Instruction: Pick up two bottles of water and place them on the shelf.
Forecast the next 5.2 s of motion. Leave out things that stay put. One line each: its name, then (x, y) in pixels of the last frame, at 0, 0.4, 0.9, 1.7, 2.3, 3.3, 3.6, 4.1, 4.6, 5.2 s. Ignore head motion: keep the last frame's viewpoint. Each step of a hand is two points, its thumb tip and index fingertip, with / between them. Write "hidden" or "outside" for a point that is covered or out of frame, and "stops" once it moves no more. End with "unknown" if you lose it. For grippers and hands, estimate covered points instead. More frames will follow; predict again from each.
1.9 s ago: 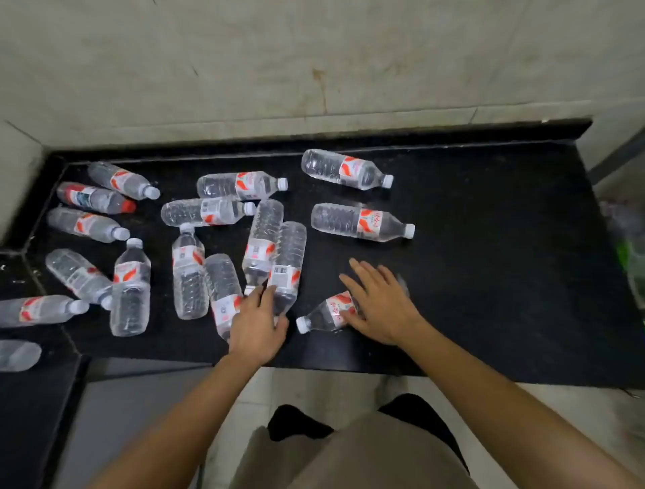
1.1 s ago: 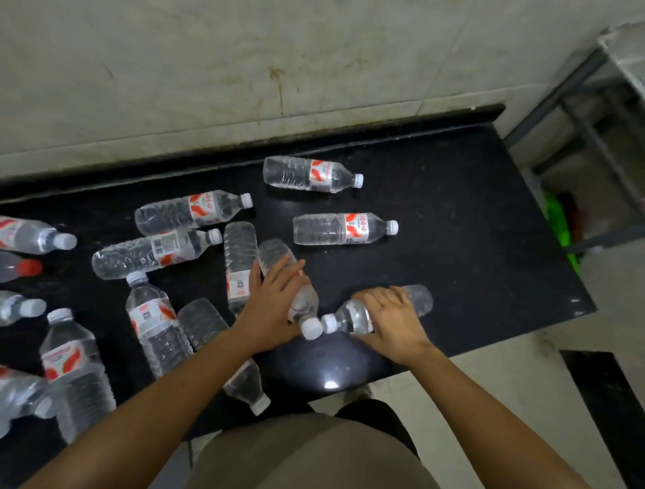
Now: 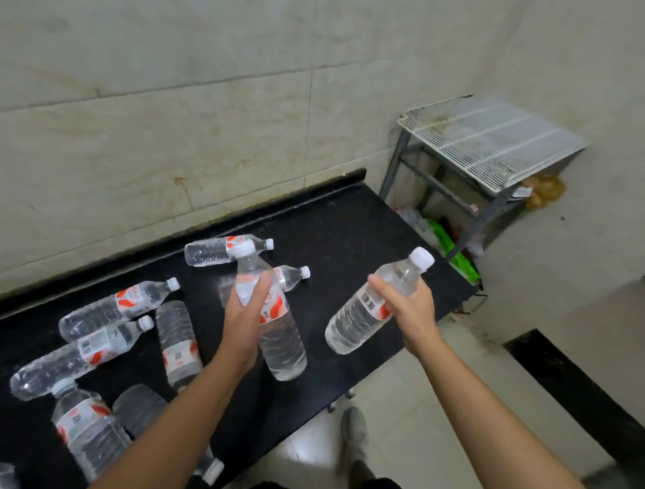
clear water bottle with white cap: (270, 313) (420, 302) (604, 274) (578, 109) (524, 78) (488, 59) (457, 74) stops
clear water bottle with white cap: (376, 302) (510, 310) (638, 287) (600, 119) (529, 93) (453, 86) (442, 90) (436, 89) stops
left hand: (271, 275)/(268, 275) (441, 267)/(412, 260) (633, 228)/(580, 232) (587, 77)/(562, 81) (523, 57)/(510, 55) (486, 61)/(463, 49) (454, 107)/(440, 103) (446, 103)/(436, 97) (476, 85)/(456, 71) (507, 182)/(490, 173)
right hand: (370, 278)/(380, 274) (557, 251)/(529, 265) outside/(641, 231) (644, 67)/(632, 73) (549, 50)/(551, 57) (482, 87)/(468, 82) (466, 102)/(462, 87) (470, 98)/(467, 84) (488, 86)/(487, 63) (482, 160)/(469, 123)

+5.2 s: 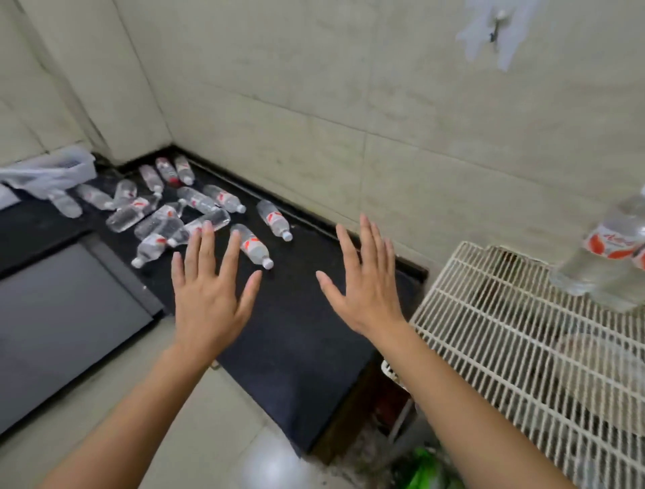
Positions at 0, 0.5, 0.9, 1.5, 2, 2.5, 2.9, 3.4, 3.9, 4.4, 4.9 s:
clear water bottle with white cap: (153, 246) (153, 246) (153, 246) (153, 246) (157, 239) (151, 203) (160, 215) (164, 222) (151, 164) (164, 203) (147, 279)
clear water bottle with white cap: (202, 227) (202, 227) (202, 227) (202, 227) (202, 227) (200, 213) (202, 228) (206, 230) (201, 185) (203, 248) (146, 360)
left hand: (253, 272)/(229, 235) (73, 255)/(60, 228) (124, 257)/(117, 235) (146, 247)/(143, 231) (143, 265)/(152, 242) (147, 197)/(148, 192) (164, 204)/(169, 203) (167, 229)/(169, 208) (151, 163)/(152, 148) (167, 180)/(187, 182) (151, 247)/(170, 254)
right hand: (323, 271)/(344, 227) (157, 250)/(172, 210) (188, 254)/(198, 222) (190, 233)/(192, 209) (187, 241)/(184, 220) (184, 216)/(200, 204) (190, 231)/(207, 213) (191, 237)/(207, 221) (187, 180)/(199, 171) (193, 240)/(213, 229) (123, 321)/(179, 323)

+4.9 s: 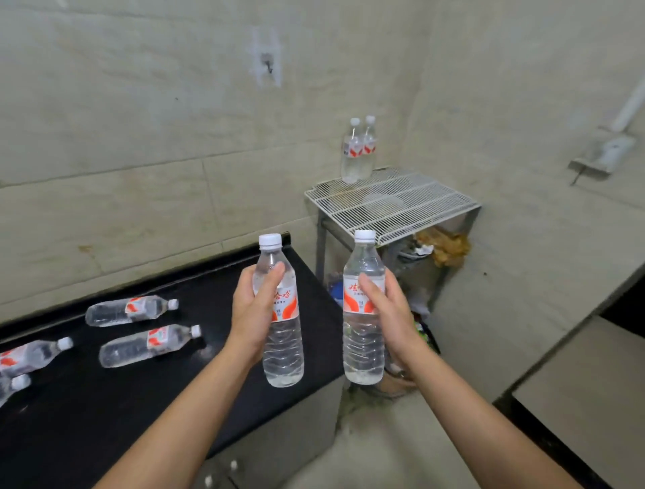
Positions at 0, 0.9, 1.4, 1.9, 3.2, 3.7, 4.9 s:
clear water bottle with white cap: (278, 312) (444, 194) (413, 159) (379, 154) (330, 161) (335, 171) (335, 171)
clear water bottle with white cap: (364, 309) (498, 203) (453, 158) (408, 156) (378, 149) (380, 145) hidden
left hand: (282, 266)/(280, 271) (453, 160)/(445, 161) (419, 129)/(412, 137) (382, 129)/(374, 134) (347, 175)/(331, 170) (348, 166)/(328, 162) (234, 310)/(184, 325)
right hand: (358, 277)/(358, 265) (494, 174)/(488, 181) (460, 130)/(456, 128) (407, 137)/(402, 137) (377, 166)/(378, 156) (379, 162)/(390, 145) (250, 275)/(234, 245)

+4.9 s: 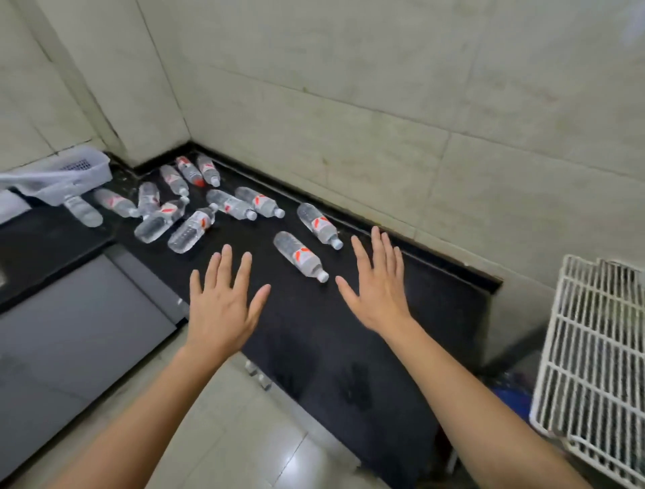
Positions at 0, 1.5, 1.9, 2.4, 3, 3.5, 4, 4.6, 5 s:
clear water bottle with white cap: (319, 225) (319, 225) (316, 231) (297, 241) (278, 231) (287, 233) (281, 237) (306, 240) (366, 387)
clear water bottle with white cap: (300, 256) (300, 256) (297, 258) (290, 259) (296, 235) (305, 252) (307, 276) (319, 276) outside
left hand: (266, 287)/(244, 260) (295, 230)/(303, 213) (309, 236)/(325, 222) (294, 247)/(307, 236) (265, 232)/(277, 216) (283, 238)/(287, 220) (278, 238)/(277, 218) (304, 204)/(322, 208) (398, 371)/(424, 367)
right hand: (341, 277)/(360, 238) (304, 280)/(324, 258) (302, 283)/(321, 263) (304, 274)/(312, 269) (300, 229)/(316, 219) (302, 239)/(328, 249) (297, 269)/(319, 263) (344, 250)/(355, 252) (478, 471)/(513, 458)

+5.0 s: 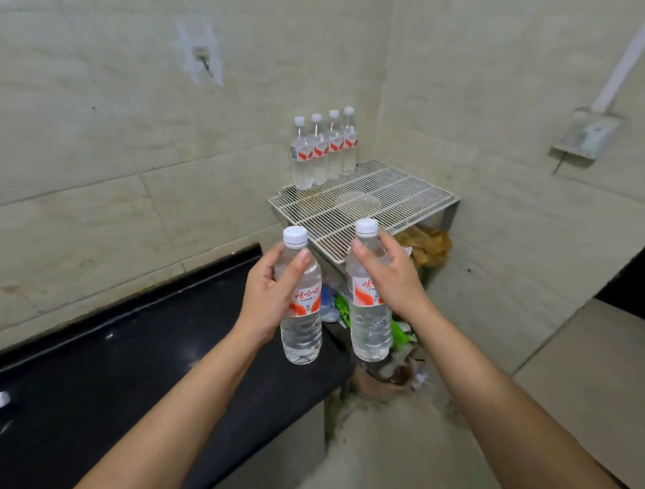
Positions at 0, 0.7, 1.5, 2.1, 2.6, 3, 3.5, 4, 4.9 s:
clear water bottle with white cap: (299, 296) (355, 184) (326, 154) (313, 160) stops
clear water bottle with white cap: (369, 291) (419, 178) (353, 149) (331, 152) (333, 151) (333, 149) (333, 149) hidden hidden
left hand: (306, 253)/(308, 245) (359, 146)/(352, 147) (332, 129)/(334, 123) (319, 132)/(316, 125) (318, 130)/(304, 126) (317, 144)/(294, 130) (302, 220)/(273, 215) (191, 458)/outside outside
right hand: (354, 239)/(353, 235) (415, 145)/(412, 150) (347, 128)/(348, 133) (323, 130)/(325, 129) (328, 122)/(327, 116) (343, 141)/(343, 117) (311, 222)/(295, 196) (213, 372)/(179, 334) outside

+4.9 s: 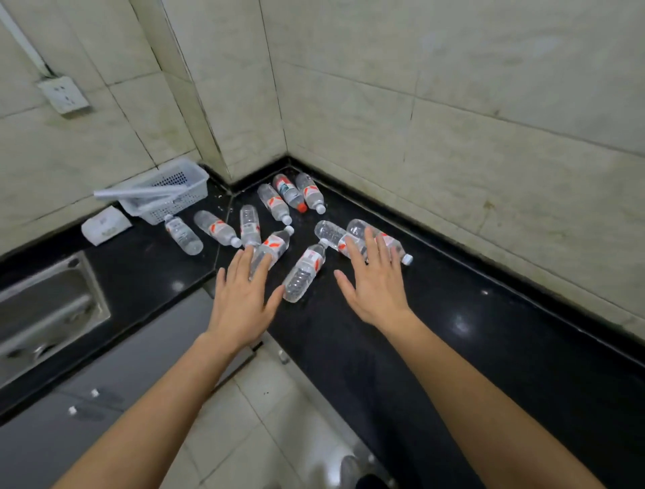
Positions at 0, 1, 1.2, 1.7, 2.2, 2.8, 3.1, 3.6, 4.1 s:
clear water bottle with white cap: (270, 249) (270, 247) (271, 248) (297, 279) (297, 282) (288, 276) (288, 273) (362, 199) outside
clear water bottle with white cap: (304, 271) (306, 262) (309, 265) (332, 285) (328, 281) (330, 297) (338, 299) (436, 282) outside
left hand: (281, 288)/(266, 255) (266, 272)/(262, 253) (268, 271)/(263, 252) (284, 296)/(290, 278) (302, 277)/(294, 268) (294, 279)/(284, 270) (295, 276)/(288, 269) (357, 206)/(360, 201) outside
right hand: (340, 271)/(352, 238) (277, 279)/(302, 266) (288, 280)/(313, 267) (334, 298)/(350, 294) (315, 293)/(343, 270) (315, 297)/(342, 288) (327, 282)/(344, 291) (398, 264)/(444, 271) unknown

